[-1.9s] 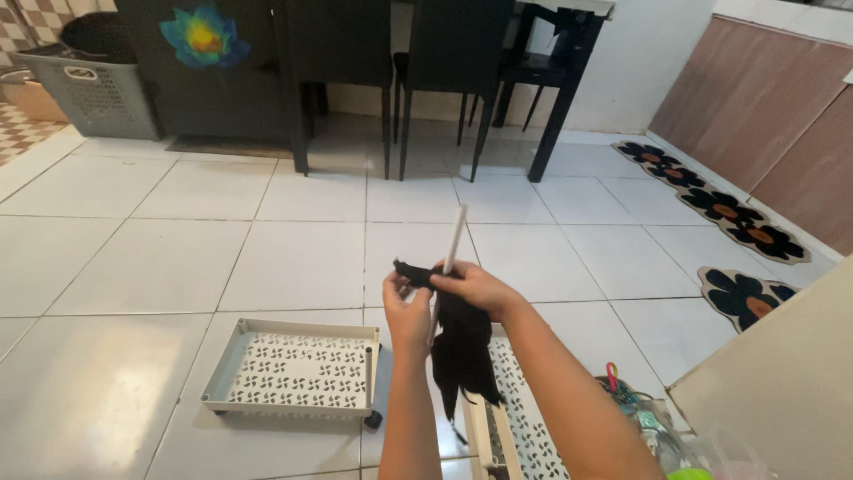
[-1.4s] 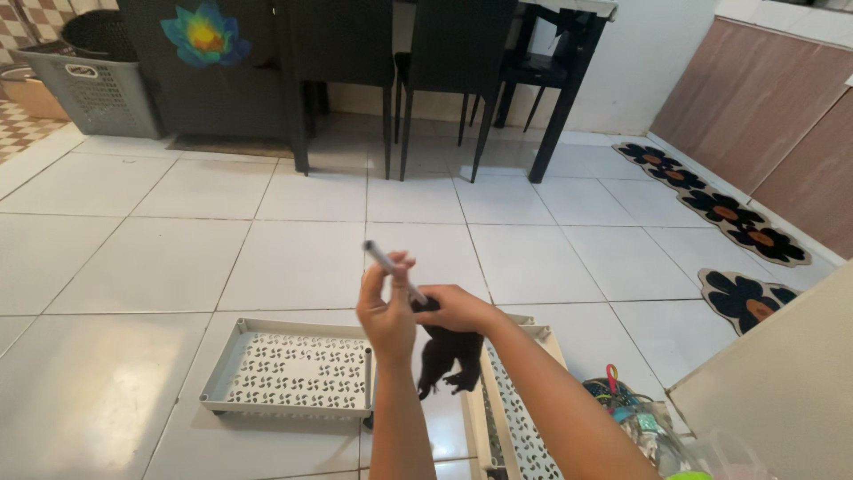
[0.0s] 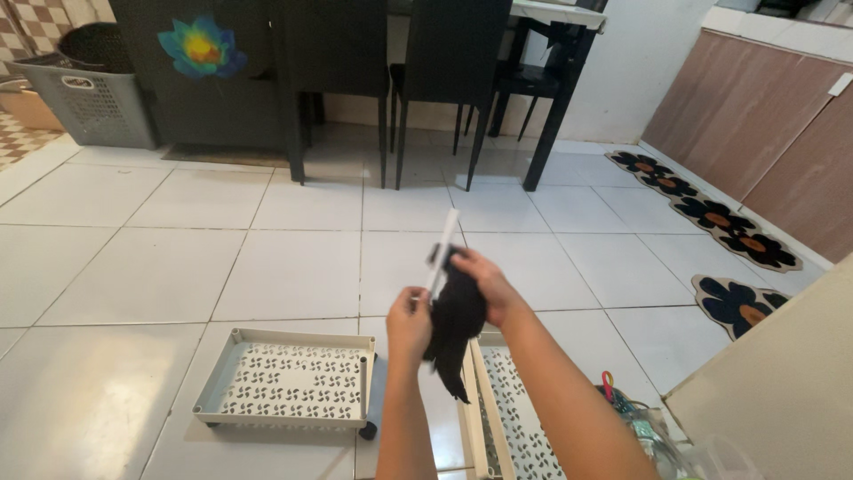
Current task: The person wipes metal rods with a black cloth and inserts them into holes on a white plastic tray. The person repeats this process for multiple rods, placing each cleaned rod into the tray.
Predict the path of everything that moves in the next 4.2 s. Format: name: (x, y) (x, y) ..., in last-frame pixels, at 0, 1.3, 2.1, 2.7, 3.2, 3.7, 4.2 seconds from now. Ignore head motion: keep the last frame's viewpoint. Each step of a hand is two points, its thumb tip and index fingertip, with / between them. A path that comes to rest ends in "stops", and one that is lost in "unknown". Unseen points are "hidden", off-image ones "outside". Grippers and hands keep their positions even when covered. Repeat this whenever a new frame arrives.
white metal rod: (436, 273) (391, 290) (416, 315) (420, 306) (387, 297) (418, 294) (438, 308)
black cloth: (454, 317) (441, 331) (465, 302) (443, 344) (455, 362) (444, 340) (459, 334)
left hand: (426, 291)/(429, 293) (389, 282)/(392, 283) (412, 289)/(418, 296) (419, 288)/(403, 275) (346, 278)/(352, 268) (410, 281)/(397, 276) (440, 303)/(431, 313)
right hand: (459, 260)/(449, 255) (436, 286)/(430, 273) (490, 251)/(480, 248) (413, 299)/(408, 289) (425, 328)/(428, 319) (436, 292)/(411, 275) (462, 267)/(456, 268)

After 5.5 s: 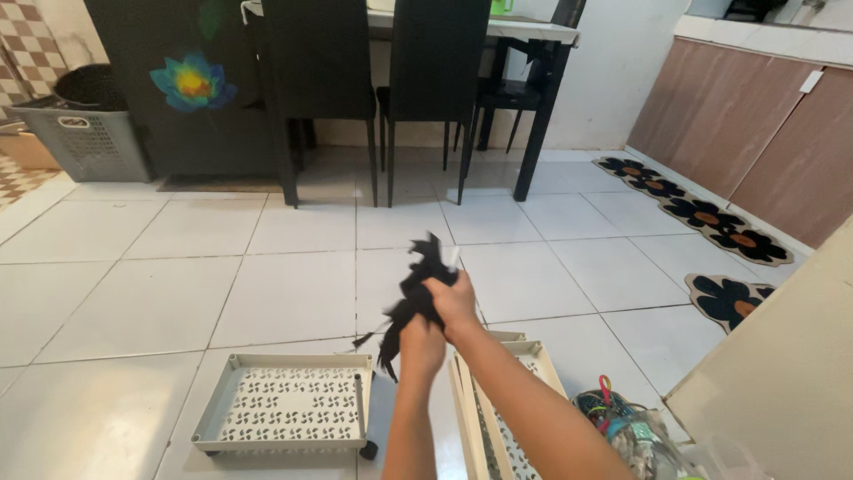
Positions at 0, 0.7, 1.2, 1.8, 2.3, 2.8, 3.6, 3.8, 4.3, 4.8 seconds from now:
white metal rod: (437, 293) (427, 299) (425, 286) (448, 309) (458, 321) (427, 278) (397, 299) (382, 306) (369, 302) (413, 315)
black cloth: (416, 296) (470, 279) (397, 336) (407, 320) (464, 283) (369, 328) (373, 379) (419, 372) (452, 353) (411, 302)
left hand: (431, 317)/(434, 319) (432, 301)/(440, 308) (421, 299)/(436, 312) (444, 305)/(457, 335) (455, 337)/(447, 345) (395, 311)/(379, 298) (409, 298)/(412, 300) (382, 297)/(390, 300) (365, 302)/(380, 300) (408, 308)/(416, 310)
right hand: (425, 278)/(438, 271) (481, 260)/(482, 260) (431, 282)/(430, 265) (458, 263)/(460, 256) (506, 243)/(508, 241) (423, 285)/(425, 265) (394, 318)/(400, 306) (390, 323)/(403, 316) (460, 297)/(464, 301) (408, 284)/(405, 289)

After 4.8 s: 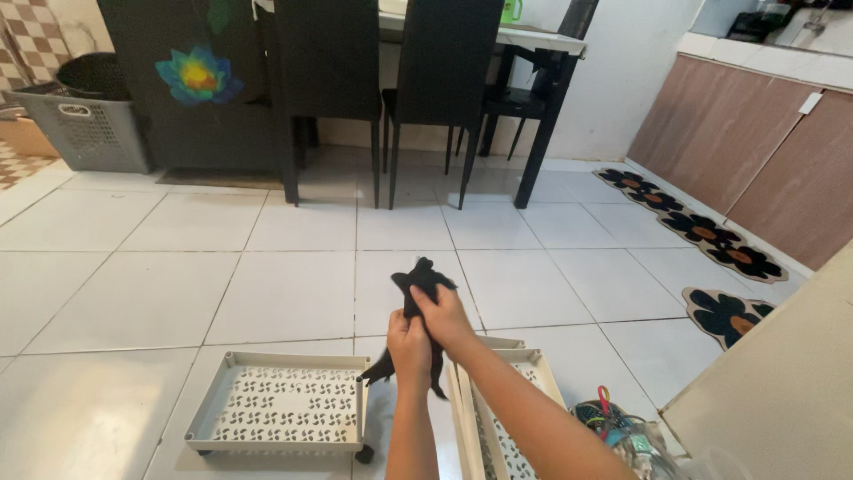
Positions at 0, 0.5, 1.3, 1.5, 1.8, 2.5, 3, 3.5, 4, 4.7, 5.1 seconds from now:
white metal rod: (417, 320) (427, 325) (390, 312) (395, 326) (376, 323) (353, 325) (403, 309) (418, 370) (393, 347) (379, 324) (382, 332)
black cloth: (416, 307) (415, 332) (420, 331) (401, 354) (392, 346) (413, 378) (422, 310) (444, 311) (466, 344) (430, 393) (434, 396)
left hand: (412, 313)/(420, 315) (429, 320)/(435, 331) (374, 305)/(384, 296) (366, 309)/(381, 292) (353, 311)/(377, 301) (316, 307)/(339, 304) (398, 306)/(395, 293) (445, 319)/(438, 336) (395, 303)/(405, 308) (373, 305)/(374, 301) (354, 305)/(358, 298)
right hand: (413, 288)/(410, 293) (436, 279)/(431, 298) (410, 293)/(409, 291) (391, 318)/(390, 309) (380, 334)/(385, 315) (411, 351)/(414, 341) (423, 296)/(433, 288) (464, 275)/(481, 270) (502, 270)/(494, 275) (391, 349)/(384, 337) (396, 360)/(401, 347)

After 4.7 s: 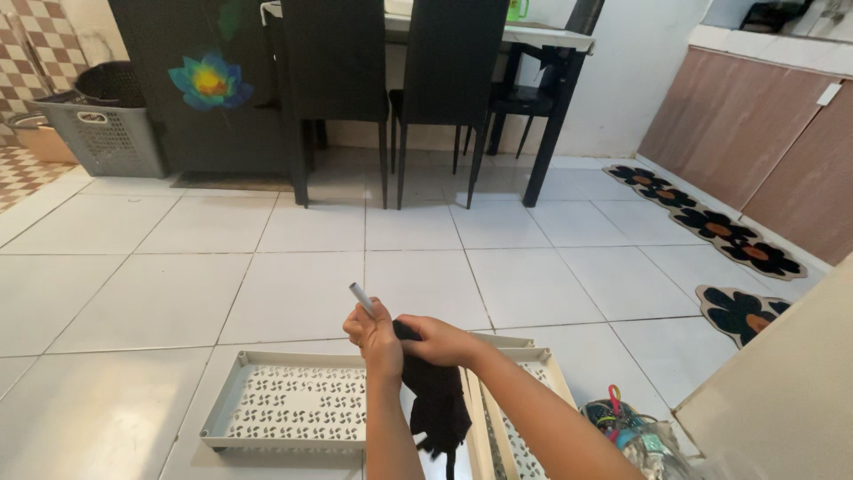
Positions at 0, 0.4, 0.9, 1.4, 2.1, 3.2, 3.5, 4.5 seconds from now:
white metal rod: (382, 324) (385, 332) (349, 302) (403, 295) (393, 300) (461, 339) (450, 311) (410, 316)
black cloth: (435, 391) (440, 393) (426, 401) (433, 350) (425, 344) (438, 327) (498, 295) (428, 367)
left hand: (376, 305)/(377, 301) (356, 305)/(360, 298) (355, 299)/(372, 297) (394, 311)/(409, 313) (401, 314)/(418, 312) (461, 333)/(462, 352) (443, 321)/(452, 337) (402, 300)/(408, 298)
right hand: (395, 349)/(387, 336) (401, 359)/(405, 346) (393, 352)/(400, 341) (410, 306)/(410, 290) (399, 305)/(421, 286) (491, 274)/(508, 269) (547, 264)/(548, 263) (404, 320)/(411, 307)

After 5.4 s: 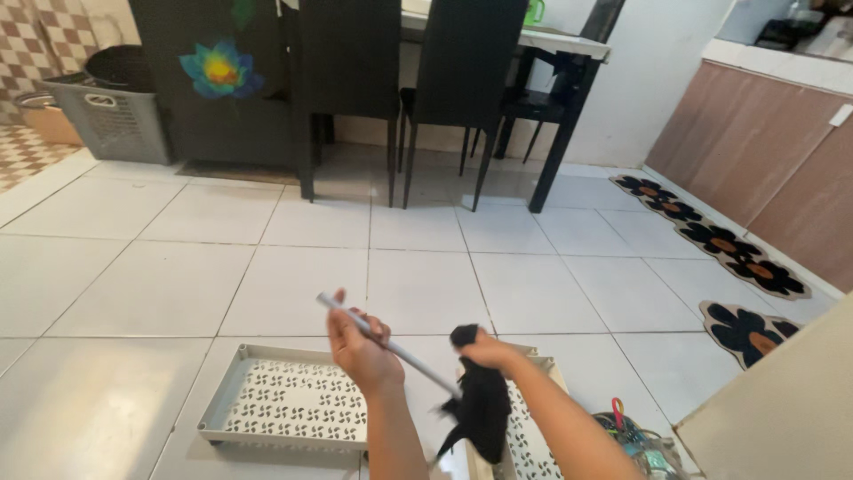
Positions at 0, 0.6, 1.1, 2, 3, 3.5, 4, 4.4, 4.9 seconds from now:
white metal rod: (389, 345) (450, 329) (462, 335) (454, 279) (360, 320) (438, 310) (425, 371) (426, 313) (413, 325)
black cloth: (480, 400) (433, 354) (467, 345) (444, 340) (437, 383) (399, 352) (463, 364) (455, 323) (388, 338)
left hand: (339, 311)/(345, 293) (453, 331)/(449, 315) (450, 350)/(445, 351) (434, 320)/(441, 299) (337, 302)/(355, 289) (409, 297)/(431, 298) (472, 346)/(463, 330) (425, 311)/(429, 304) (388, 318)/(398, 299)
right hand: (453, 348)/(460, 334) (462, 307)/(468, 276) (504, 295)/(513, 281) (442, 281)/(440, 287) (428, 332)/(438, 325) (441, 292)/(441, 280) (483, 283)/(492, 282) (475, 270)/(446, 273) (405, 305)/(402, 297)

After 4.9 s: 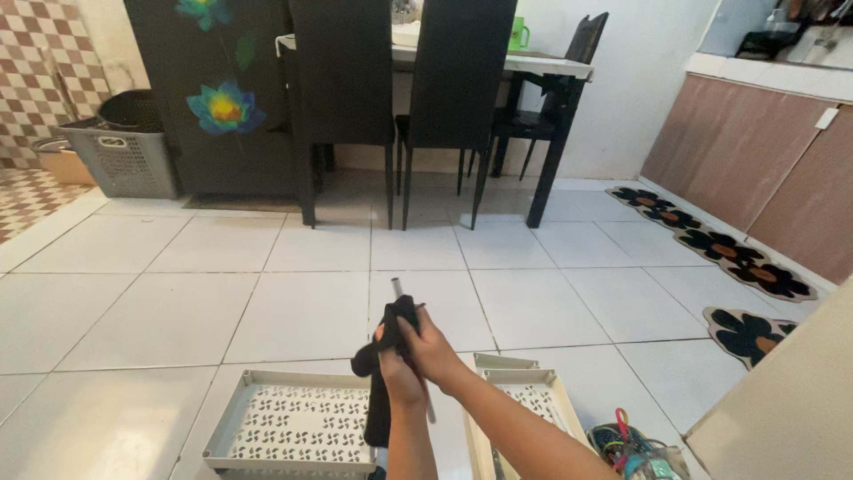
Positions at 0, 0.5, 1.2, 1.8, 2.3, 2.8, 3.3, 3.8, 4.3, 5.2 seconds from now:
white metal rod: (411, 340) (419, 334) (478, 327) (451, 352) (452, 292) (418, 318) (323, 341) (458, 335) (443, 337) (407, 330)
black cloth: (386, 353) (437, 398) (455, 320) (495, 331) (413, 361) (443, 404) (461, 407) (416, 363) (488, 345) (435, 390)
left hand: (385, 334)/(396, 315) (386, 314)/(402, 320) (463, 342)/(450, 340) (441, 357)/(431, 365) (438, 335)/(449, 352) (425, 319)/(421, 316) (294, 332)/(312, 322) (451, 331)/(450, 339) (449, 339)/(443, 343) (397, 321)/(409, 321)
right hand: (402, 320)/(399, 313) (424, 350)/(431, 342) (494, 290)/(484, 292) (531, 303)/(523, 303) (440, 299)/(440, 300) (410, 342)/(421, 330) (453, 345)/(461, 346) (458, 304)/(460, 304) (528, 291)/(522, 293) (407, 338)/(412, 336)

